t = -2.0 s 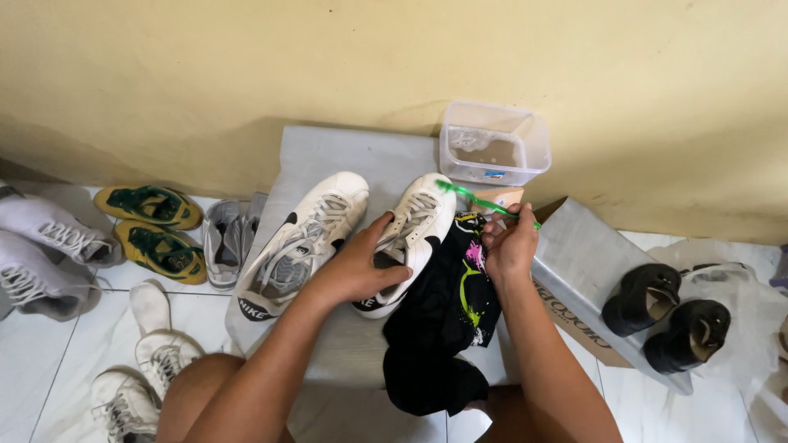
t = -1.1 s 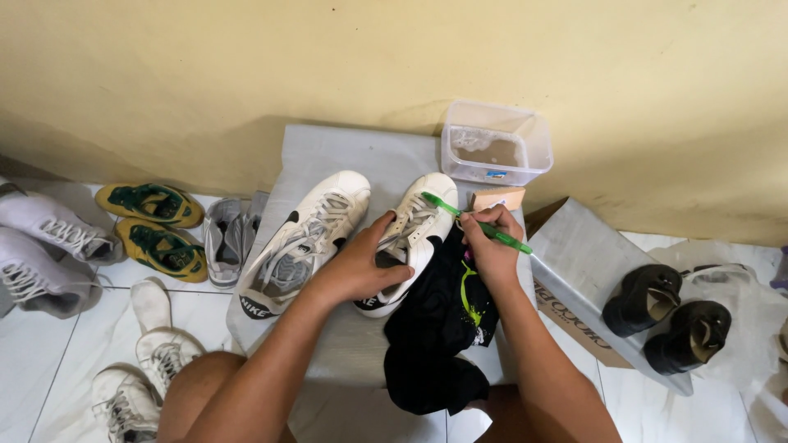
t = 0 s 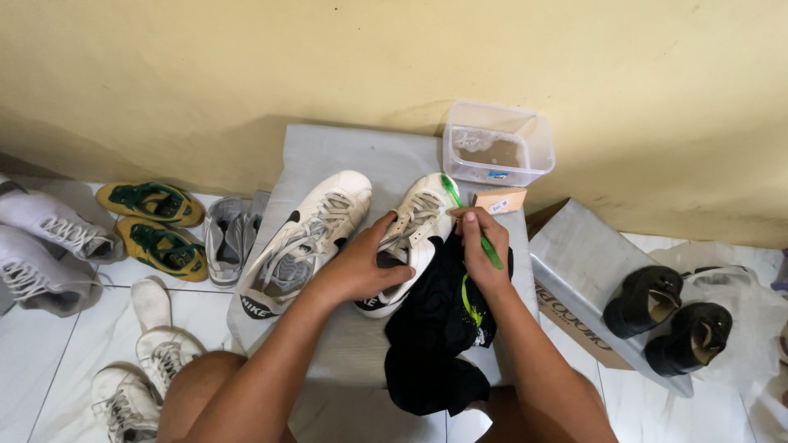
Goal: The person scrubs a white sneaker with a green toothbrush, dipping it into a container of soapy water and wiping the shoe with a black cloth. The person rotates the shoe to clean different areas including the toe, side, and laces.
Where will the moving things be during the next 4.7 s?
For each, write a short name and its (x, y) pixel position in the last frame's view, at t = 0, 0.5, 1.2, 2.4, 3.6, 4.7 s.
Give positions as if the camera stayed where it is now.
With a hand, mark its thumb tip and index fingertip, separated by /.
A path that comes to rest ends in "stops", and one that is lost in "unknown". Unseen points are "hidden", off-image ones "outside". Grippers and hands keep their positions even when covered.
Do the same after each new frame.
right hand: (473, 211)/(452, 215) (455, 218)/(447, 229) (463, 216)/(454, 232) (469, 211)/(459, 228) (461, 216)/(454, 226) (467, 213)/(458, 225)

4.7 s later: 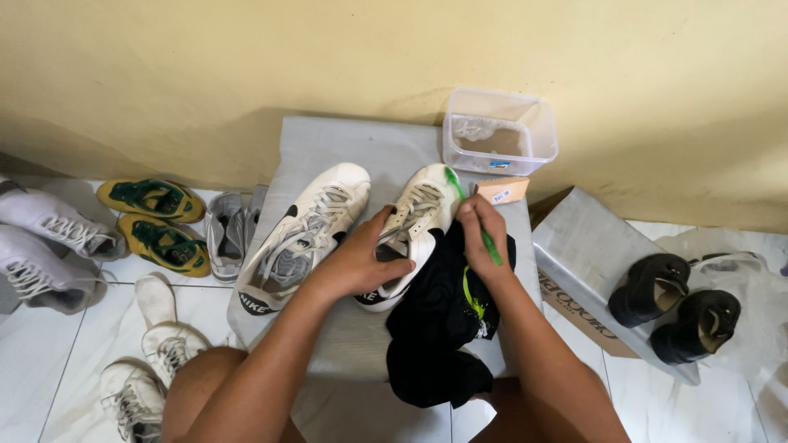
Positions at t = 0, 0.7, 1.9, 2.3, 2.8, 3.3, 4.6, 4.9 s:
right hand: (468, 204)/(458, 217) (465, 206)/(455, 220) (452, 209)/(448, 228) (471, 203)/(458, 216) (455, 208)/(448, 224) (461, 206)/(454, 216) stops

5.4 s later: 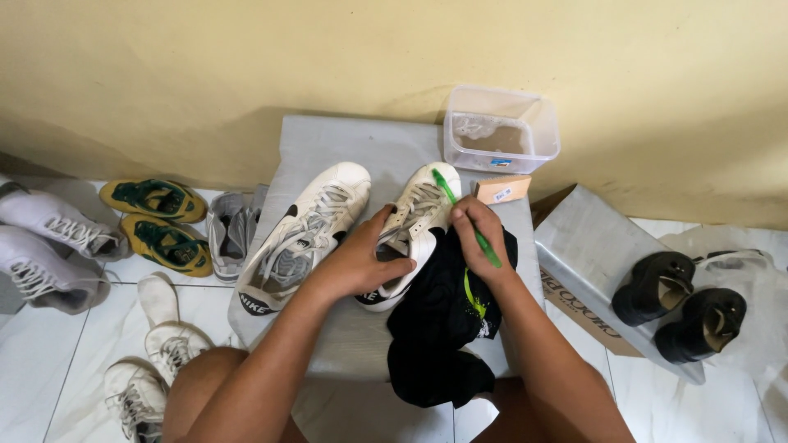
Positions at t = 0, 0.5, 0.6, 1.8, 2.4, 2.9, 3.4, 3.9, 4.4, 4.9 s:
green toothbrush: (467, 218) (473, 215) (474, 214) (480, 212) (479, 210) (464, 217) (480, 210) (478, 211) (466, 214) (477, 209)
right hand: (459, 207)/(452, 223) (466, 202)/(456, 215) (467, 201)/(456, 217) (473, 197)/(460, 213) (475, 197)/(461, 213) (454, 207)/(449, 220) (473, 196)/(462, 211) (471, 196)/(459, 213) (457, 204)/(451, 220) (468, 196)/(457, 210)

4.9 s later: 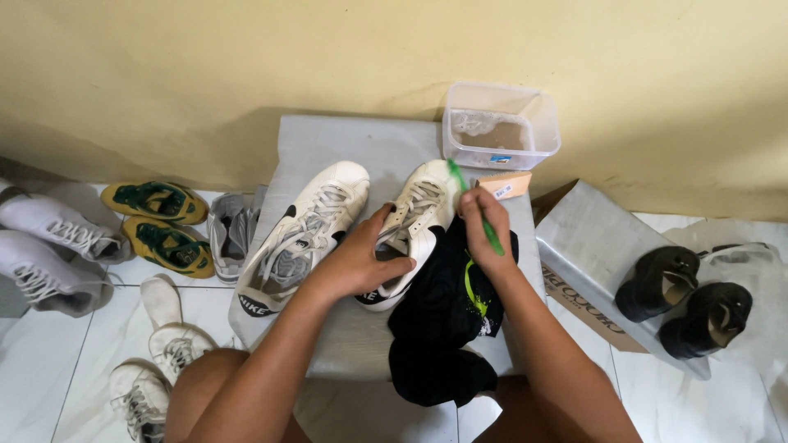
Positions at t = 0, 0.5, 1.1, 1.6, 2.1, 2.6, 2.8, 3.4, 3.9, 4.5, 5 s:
green toothbrush: (477, 207) (479, 205) (478, 205) (471, 208) (466, 213) (477, 205) (472, 207) (477, 205) (468, 212) (520, 172) (537, 152)
right hand: (466, 193)/(456, 208) (477, 191)/(464, 208) (472, 192)/(460, 206) (464, 199)/(455, 212) (456, 204)/(450, 213) (471, 191)/(460, 207) (462, 197)/(455, 209) (469, 192)/(459, 209) (452, 203)/(449, 213) (530, 172)/(524, 178) (545, 157)/(540, 147)

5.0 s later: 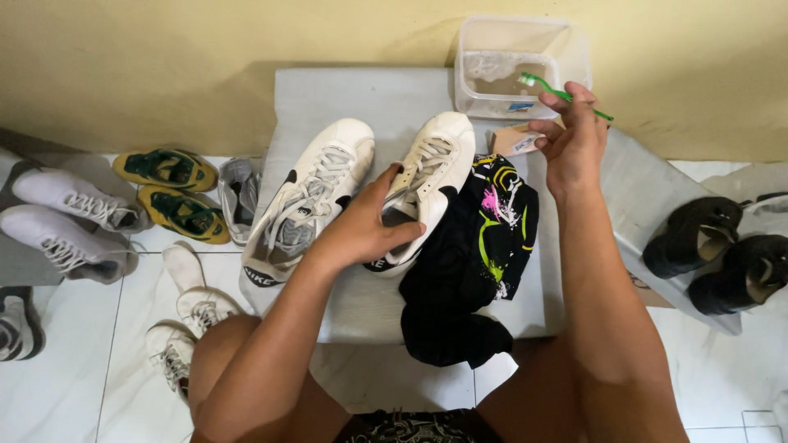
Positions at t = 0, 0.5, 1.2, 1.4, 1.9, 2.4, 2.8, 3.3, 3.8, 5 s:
green toothbrush: (565, 96) (569, 93) (525, 125) (510, 141) (496, 140) (491, 150) (515, 139) (495, 174) (484, 181) (500, 185)
left hand: (423, 227)/(396, 165) (422, 227)/(396, 165) (417, 230)/(395, 176) (428, 231)/(393, 170) (427, 234)/(410, 166) (420, 229)/(405, 172) (431, 233)/(418, 194) (440, 233)/(396, 176) (443, 233)/(408, 176) (443, 234)/(410, 177)
right hand: (574, 102)/(569, 90) (596, 101)/(578, 104) (571, 132)/(546, 124) (547, 137)/(525, 140) (531, 138)/(508, 135) (527, 142)/(505, 144) (549, 138)/(528, 138) (490, 170)/(499, 172) (481, 175)/(487, 182) (496, 186)/(504, 184)

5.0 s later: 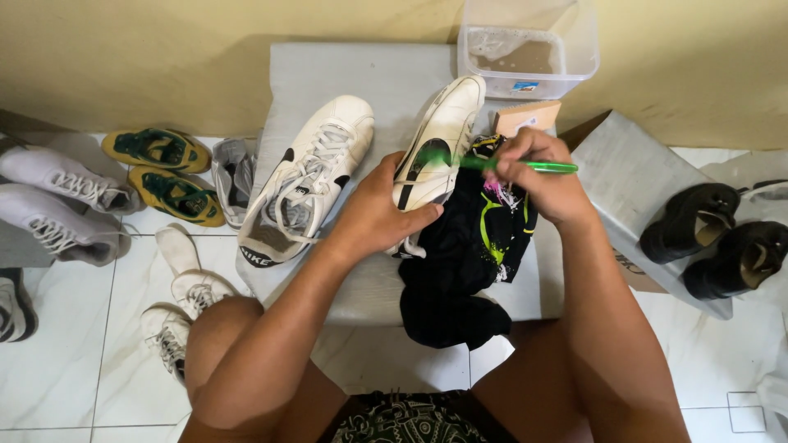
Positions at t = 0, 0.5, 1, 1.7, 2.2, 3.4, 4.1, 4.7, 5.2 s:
green toothbrush: (502, 164) (502, 159) (516, 133) (522, 130) (501, 166) (492, 163) (493, 165) (499, 173) (516, 141)
right hand: (498, 165)/(506, 163) (503, 161)/(512, 156) (522, 136)/(529, 133) (530, 132)/(536, 131) (502, 167)/(512, 161) (493, 162)/(497, 163) (490, 164)/(497, 163) (498, 173)/(509, 169) (520, 144)/(529, 144)

